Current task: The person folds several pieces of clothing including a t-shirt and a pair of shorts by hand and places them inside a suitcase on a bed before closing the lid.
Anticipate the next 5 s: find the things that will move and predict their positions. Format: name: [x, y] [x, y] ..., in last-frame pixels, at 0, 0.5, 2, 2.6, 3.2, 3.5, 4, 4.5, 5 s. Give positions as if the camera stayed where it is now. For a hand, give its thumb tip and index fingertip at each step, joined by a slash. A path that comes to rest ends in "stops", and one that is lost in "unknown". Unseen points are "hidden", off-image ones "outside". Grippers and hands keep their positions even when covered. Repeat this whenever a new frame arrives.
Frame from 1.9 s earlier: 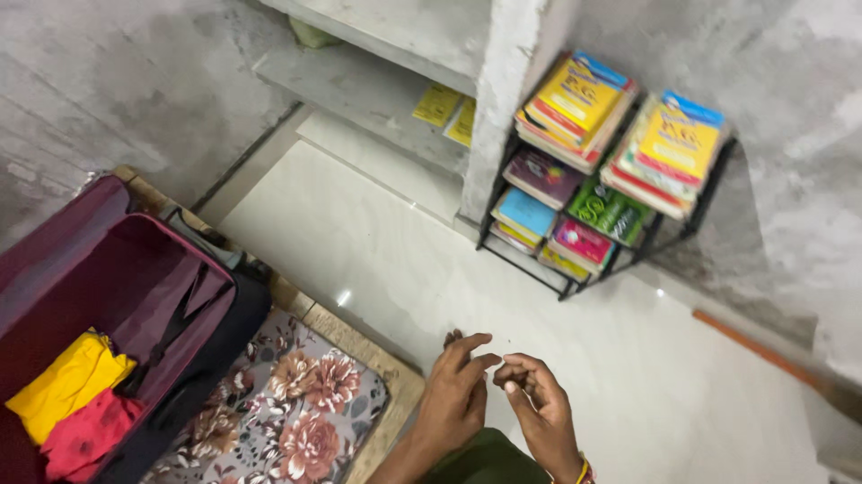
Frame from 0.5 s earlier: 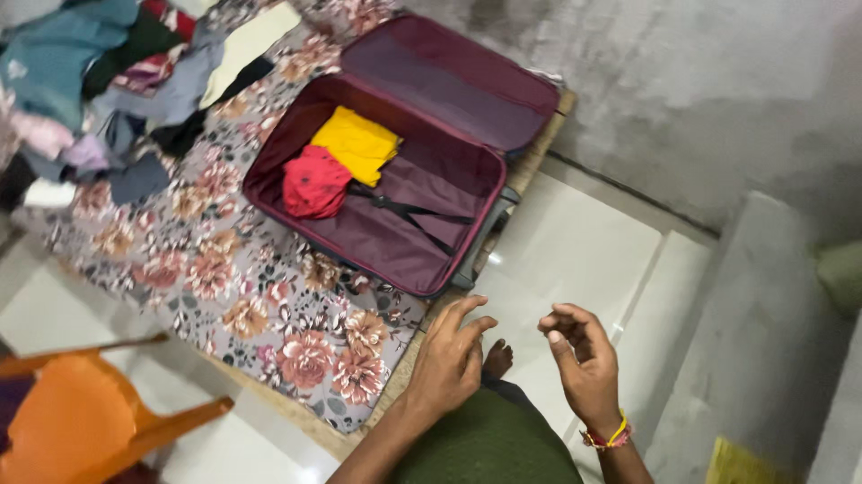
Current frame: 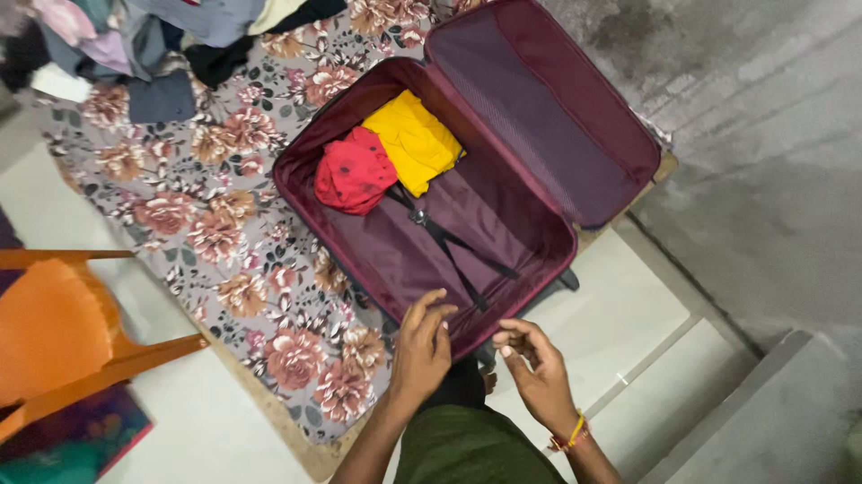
yellow t-shirt: [415, 140] [415, 140] [457, 315] outside outside outside outside outside outside
left hand: [443, 326]/[452, 309] [422, 231]/[421, 214] [451, 351]/[432, 280] outside outside outside outside outside outside
right hand: [505, 349]/[505, 324] [468, 212]/[466, 200] [523, 342]/[518, 274] outside/[454, 474] outside outside outside outside outside

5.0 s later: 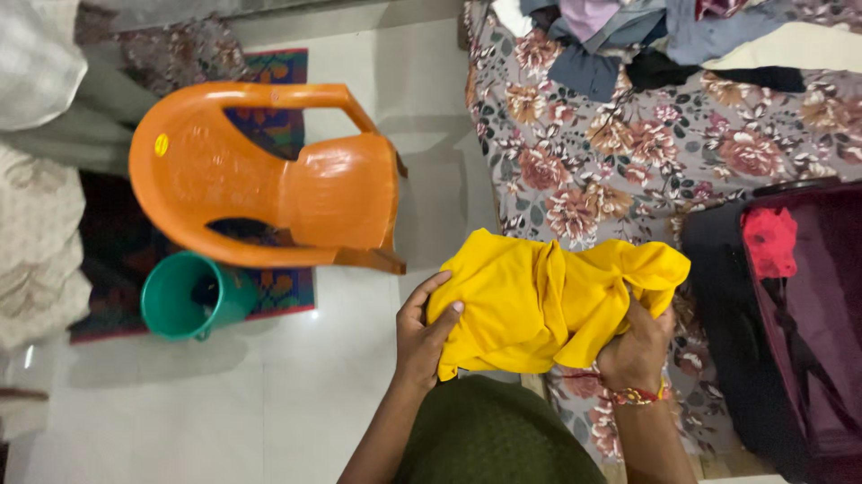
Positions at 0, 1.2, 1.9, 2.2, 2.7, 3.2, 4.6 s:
yellow t-shirt: [550, 304] [546, 0] outside outside outside outside outside
left hand: [461, 306]/[453, 277] outside outside outside outside outside outside
right hand: [621, 289]/[632, 258] outside outside outside outside outside outside

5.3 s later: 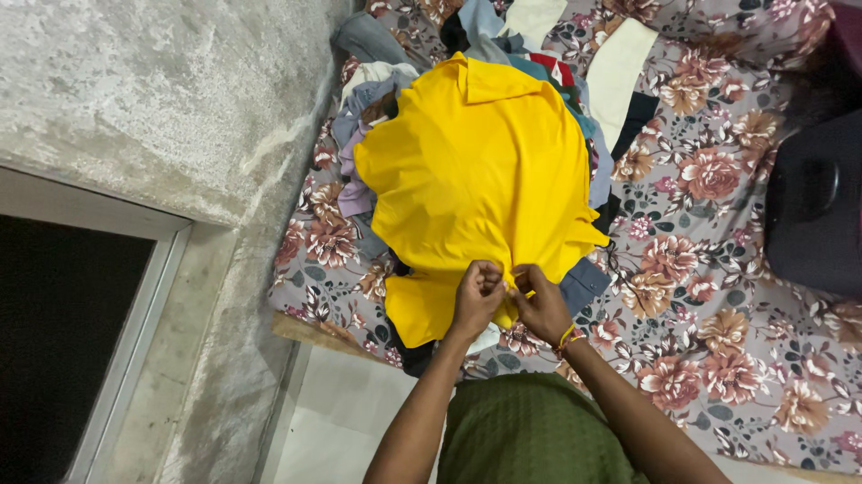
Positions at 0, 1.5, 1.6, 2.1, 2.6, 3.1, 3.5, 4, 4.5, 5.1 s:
yellow t-shirt: [478, 191] [472, 187] [470, 186] [468, 182] [469, 144] [460, 146] stops
left hand: [506, 283]/[496, 273] [492, 284]/[486, 277] [493, 285]/[489, 279] [471, 272]/[470, 265] [399, 142]/[398, 111] [570, 380]/[582, 368] [717, 442]/[735, 433] outside outside outside
right hand: [512, 289]/[516, 277] [510, 289]/[509, 277] [510, 290]/[508, 279] [527, 272]/[524, 266] [599, 157]/[604, 116] [627, 403]/[621, 381] [769, 468]/[769, 448] outside outside outside

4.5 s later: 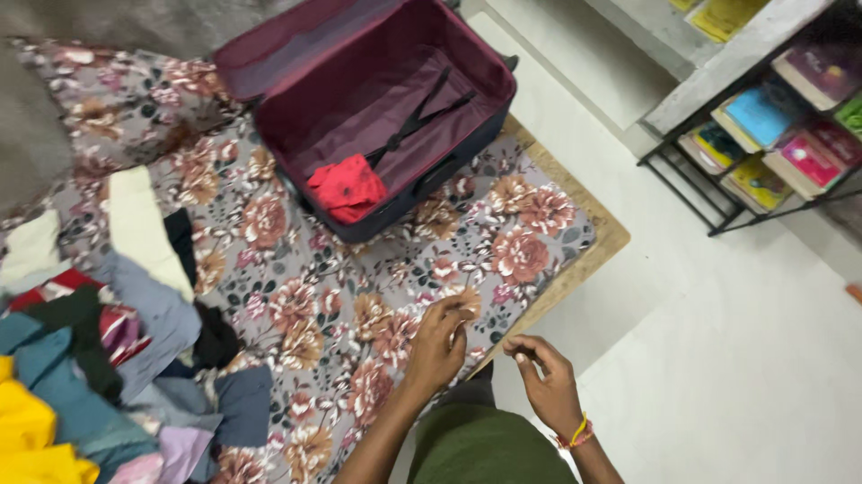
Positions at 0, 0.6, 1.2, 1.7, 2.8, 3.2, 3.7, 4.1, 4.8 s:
red dotted shorts: [347, 187] [347, 187] [347, 187] [347, 187] [347, 187] [347, 187] [347, 187] [387, 175] [422, 58]
left hand: [460, 330]/[469, 317] [542, 188]/[554, 175] [704, 104]/[718, 89] [725, 40]/[734, 24] outside outside [467, 33]/[454, 32] [410, 126]/[382, 142] [447, 29]/[431, 42]
right hand: [520, 358]/[512, 343] [581, 213]/[577, 198] [745, 118]/[738, 104] [793, 38]/[782, 27] outside outside outside outside outside/[449, 0]

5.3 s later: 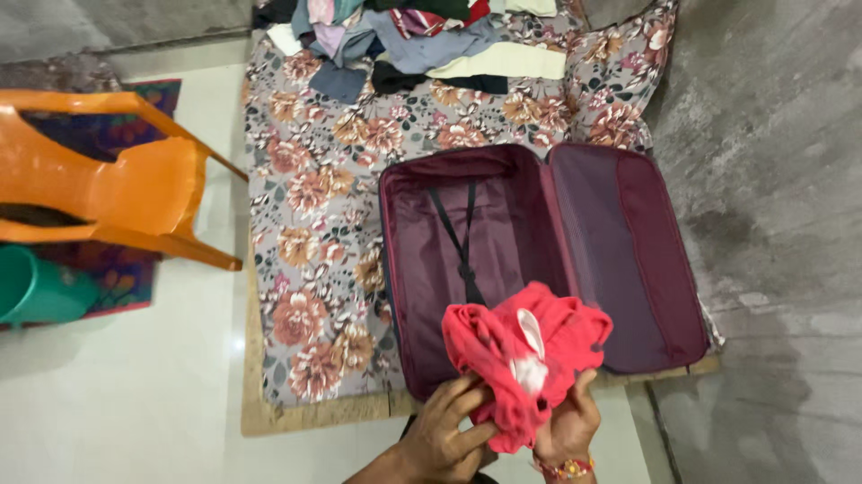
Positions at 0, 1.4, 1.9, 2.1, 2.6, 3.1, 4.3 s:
red dotted shorts: [525, 356] outside [139, 356] [119, 303] [132, 238] [141, 129] outside
left hand: [476, 437]/[491, 419] outside outside outside outside outside outside
right hand: [592, 368]/[552, 335] outside/[230, 462] [134, 356]/[139, 320] [93, 299]/[92, 273] [139, 202]/[136, 196] [124, 67]/[132, 71] outside

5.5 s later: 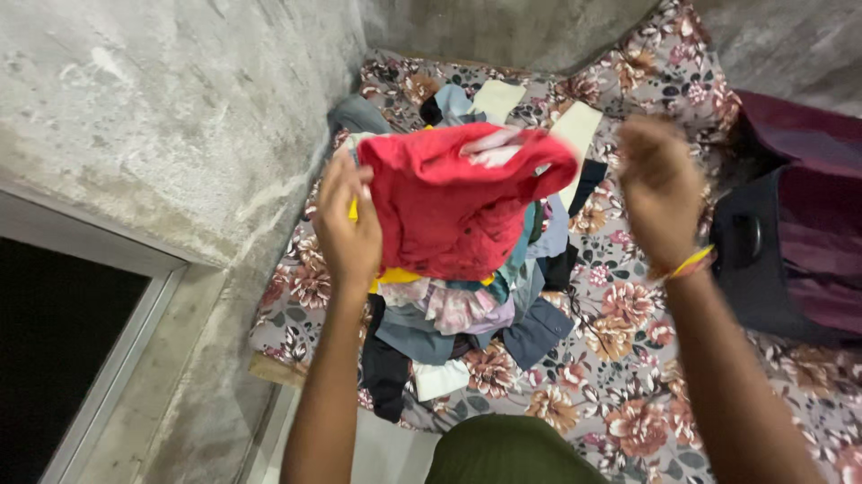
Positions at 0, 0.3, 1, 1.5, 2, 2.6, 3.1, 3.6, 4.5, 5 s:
red dotted shorts: [455, 199] [467, 219] stops
left hand: [364, 185]/[367, 169] [484, 328]/[490, 323] outside outside outside outside outside outside outside outside
right hand: [623, 169]/[629, 126] [559, 369]/[557, 345] outside outside outside outside outside outside outside outside

